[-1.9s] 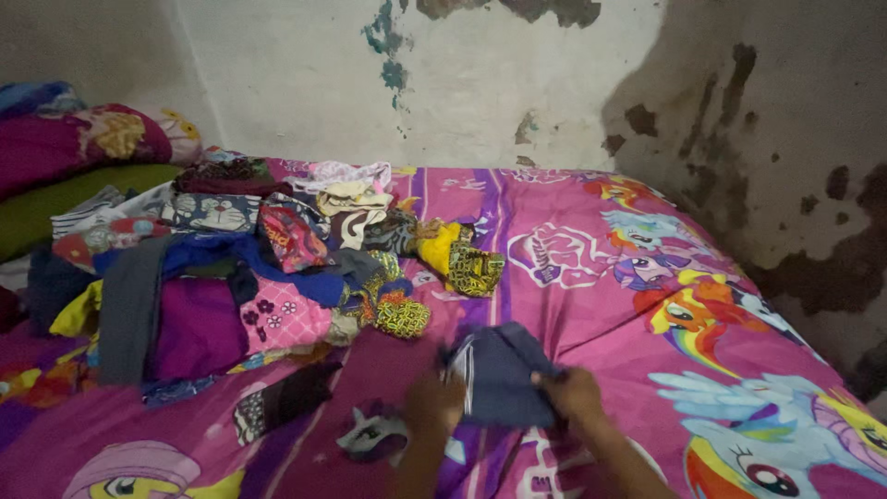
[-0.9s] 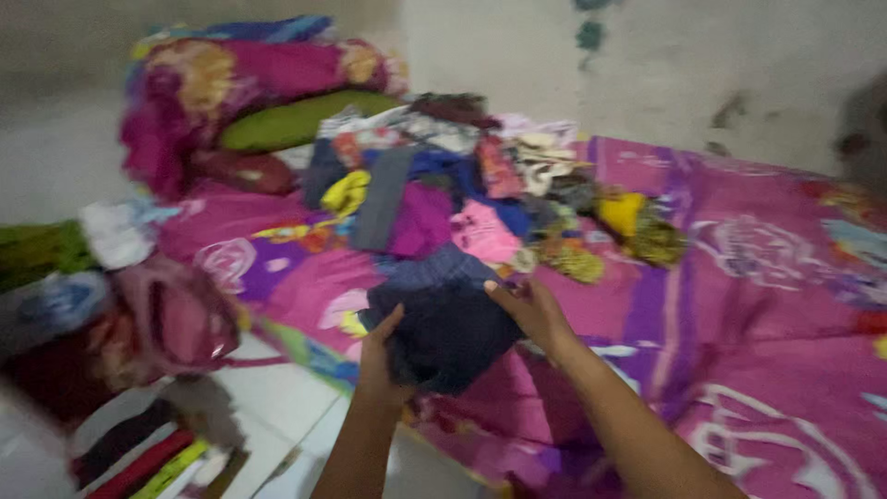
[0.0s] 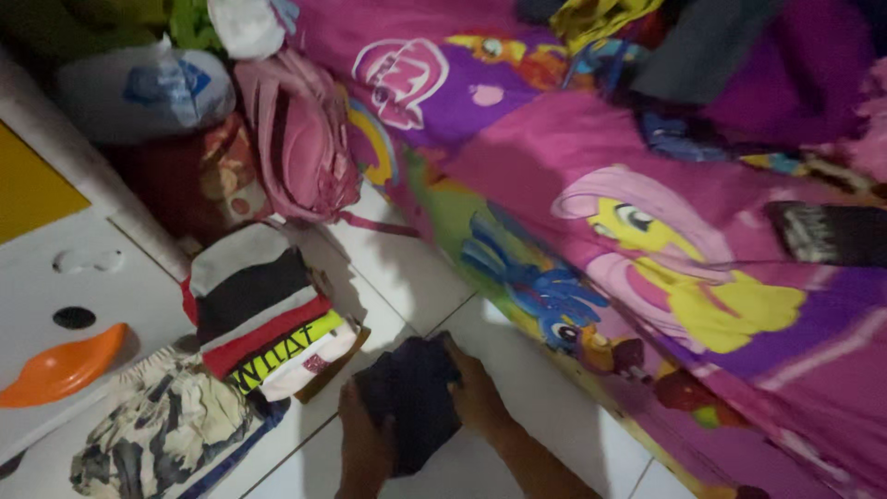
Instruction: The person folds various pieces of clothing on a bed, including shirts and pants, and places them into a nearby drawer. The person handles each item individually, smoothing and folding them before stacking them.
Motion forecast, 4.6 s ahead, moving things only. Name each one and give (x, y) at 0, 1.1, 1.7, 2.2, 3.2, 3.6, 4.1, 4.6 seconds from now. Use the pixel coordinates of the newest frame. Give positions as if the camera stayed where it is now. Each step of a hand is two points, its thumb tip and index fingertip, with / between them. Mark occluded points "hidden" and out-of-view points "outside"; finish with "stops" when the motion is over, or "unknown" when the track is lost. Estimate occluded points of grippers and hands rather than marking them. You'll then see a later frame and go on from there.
navy blue shorts: (412, 399) (554, 395) hidden hidden hidden hidden hidden hidden
left hand: (390, 418)/(357, 380) (804, 183)/(797, 148) outside outside unknown
right hand: (448, 387)/(445, 345) (771, 150)/(756, 136) outside outside unknown

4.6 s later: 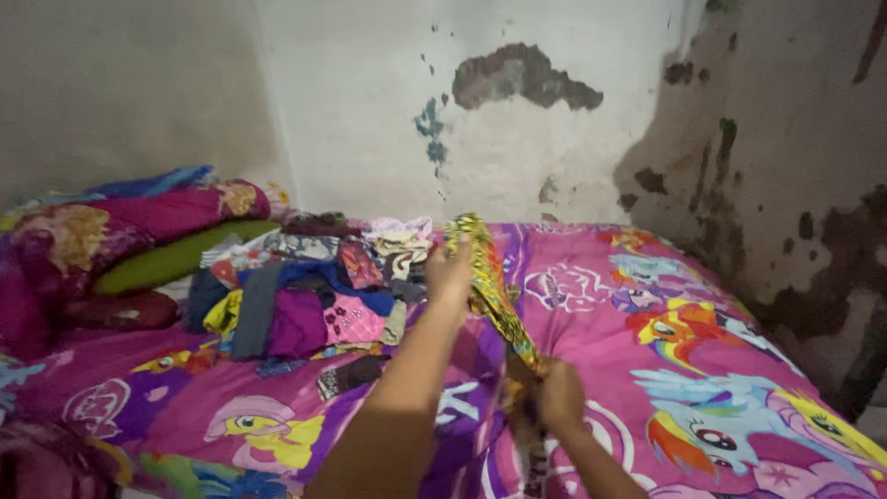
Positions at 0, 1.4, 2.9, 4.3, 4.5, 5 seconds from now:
blue and gold batik garment: (499, 308) (478, 406) (442, 382) outside outside outside
left hand: (468, 239)/(450, 244) (567, 436)/(543, 421) (433, 413)/(437, 409) outside outside outside
right hand: (536, 378)/(534, 366) (530, 405)/(528, 403) (451, 390)/(448, 381) outside outside outside

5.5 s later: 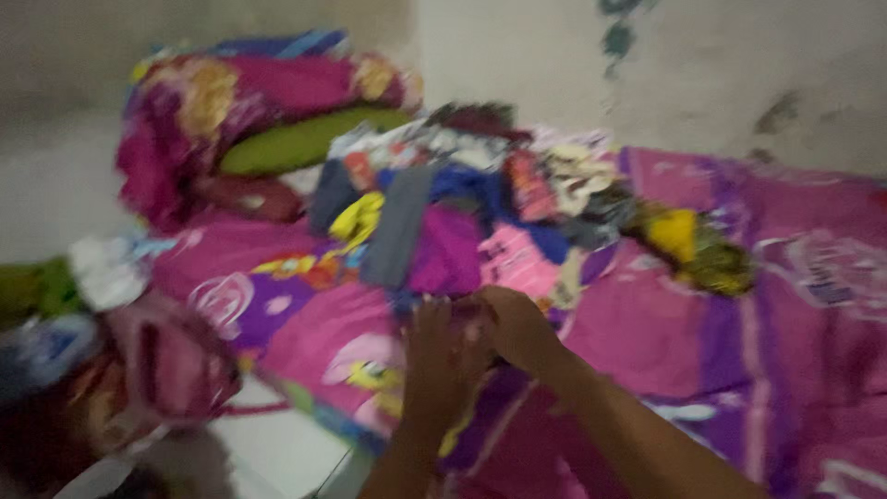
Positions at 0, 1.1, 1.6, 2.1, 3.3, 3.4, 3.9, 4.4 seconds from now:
yellow batik garment: (693, 247) (666, 318) (703, 327) (736, 227) outside (883, 467) (868, 480) (808, 472)
left hand: (474, 336)/(443, 302) (651, 304)/(617, 268) (665, 321)/(685, 286) (772, 141)/outside (795, 438)/(820, 408) (734, 443)/(742, 413) (670, 450)/(656, 420) outside
right hand: (480, 307)/(472, 299) (674, 365)/(682, 376) (756, 257)/(747, 279) (838, 150)/(808, 141) outside outside outside outside

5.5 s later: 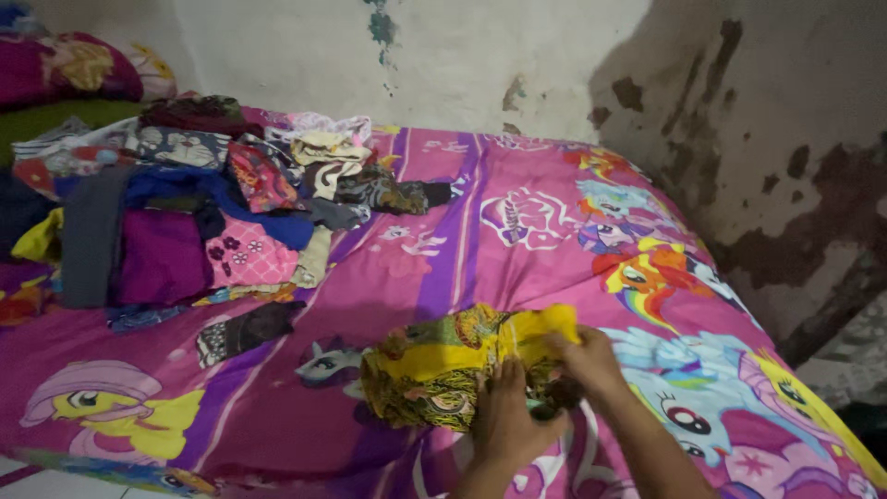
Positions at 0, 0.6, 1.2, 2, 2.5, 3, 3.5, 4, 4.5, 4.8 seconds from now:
yellow batik garment: (468, 367) (443, 362) (407, 321) outside outside outside outside outside outside hidden
left hand: (553, 409)/(513, 363) (446, 373)/(475, 361) (348, 323)/(396, 326) outside/(94, 481) outside outside outside outside (28, 486)/(4, 456) (77, 361)/(63, 339)
right hand: (550, 336)/(547, 336) (479, 347)/(493, 354) (441, 360)/(398, 310) (209, 437)/(205, 414) outside outside outside outside (17, 487)/outside (73, 366)/(69, 315)

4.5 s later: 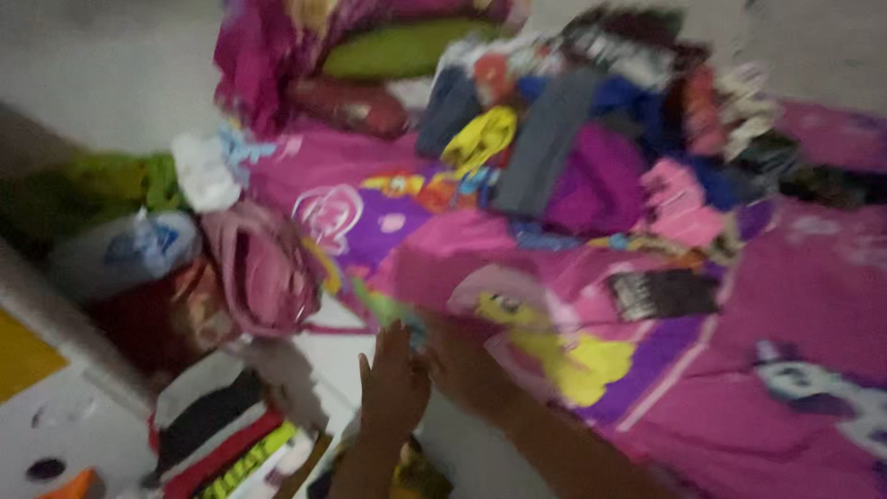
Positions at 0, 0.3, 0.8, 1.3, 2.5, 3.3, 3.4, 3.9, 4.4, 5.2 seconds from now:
red cartoon print shirt: (700, 111) (700, 111) (700, 111) (651, 120) (751, 258) outside outside outside outside (825, 381)
left hand: (419, 362)/(406, 326) (519, 271)/(505, 243) (642, 151)/(629, 107) (606, 131)/(617, 97) (764, 312)/(755, 291) (867, 355)/outside (881, 375)/outside outside outside (790, 349)/(752, 333)
right hand: (426, 363)/(425, 313) (542, 277)/(544, 223) (673, 168)/(685, 139) (651, 144)/(658, 109) (778, 325)/(756, 294) outside outside outside outside outside/(854, 352)

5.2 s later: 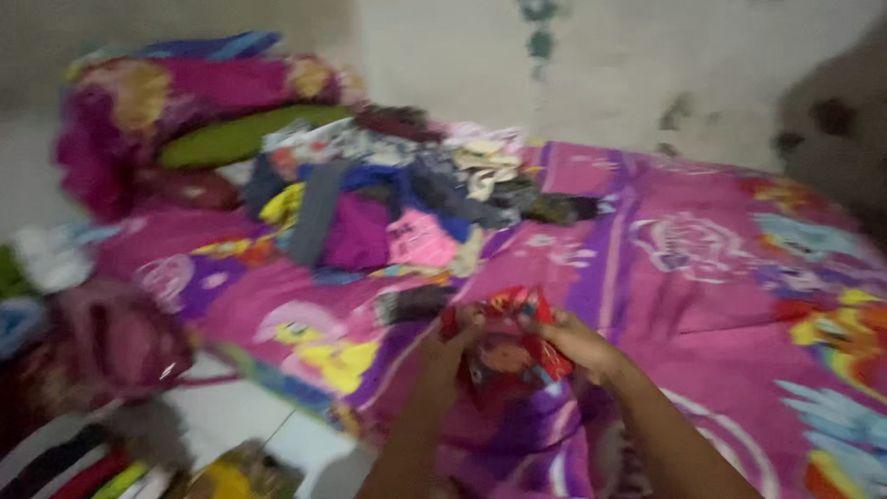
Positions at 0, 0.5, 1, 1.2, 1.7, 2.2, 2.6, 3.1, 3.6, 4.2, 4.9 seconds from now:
red cartoon print shirt: (504, 344) (275, 461) (94, 466) (19, 452) (49, 483) (91, 473) (56, 466) (48, 464) (26, 457) (42, 455) hidden
left hand: (482, 327)/(475, 321) (272, 466)/(258, 462) (95, 477)/(94, 472) (18, 462)/outside outside (115, 490)/(115, 498) (69, 482)/outside (50, 480)/outside (46, 449)/(6, 456) (233, 290)/(213, 273) (389, 162)/(373, 150)
right hand: (526, 323)/(519, 321) (308, 435)/(313, 394) (160, 439)/(164, 404) (86, 430)/(88, 418) (87, 483)/(83, 455) (133, 463)/(142, 437) (108, 465)/(135, 416) (96, 464)/(118, 422) (99, 429)/(113, 392) (240, 268)/(247, 255) (392, 164)/(395, 149)

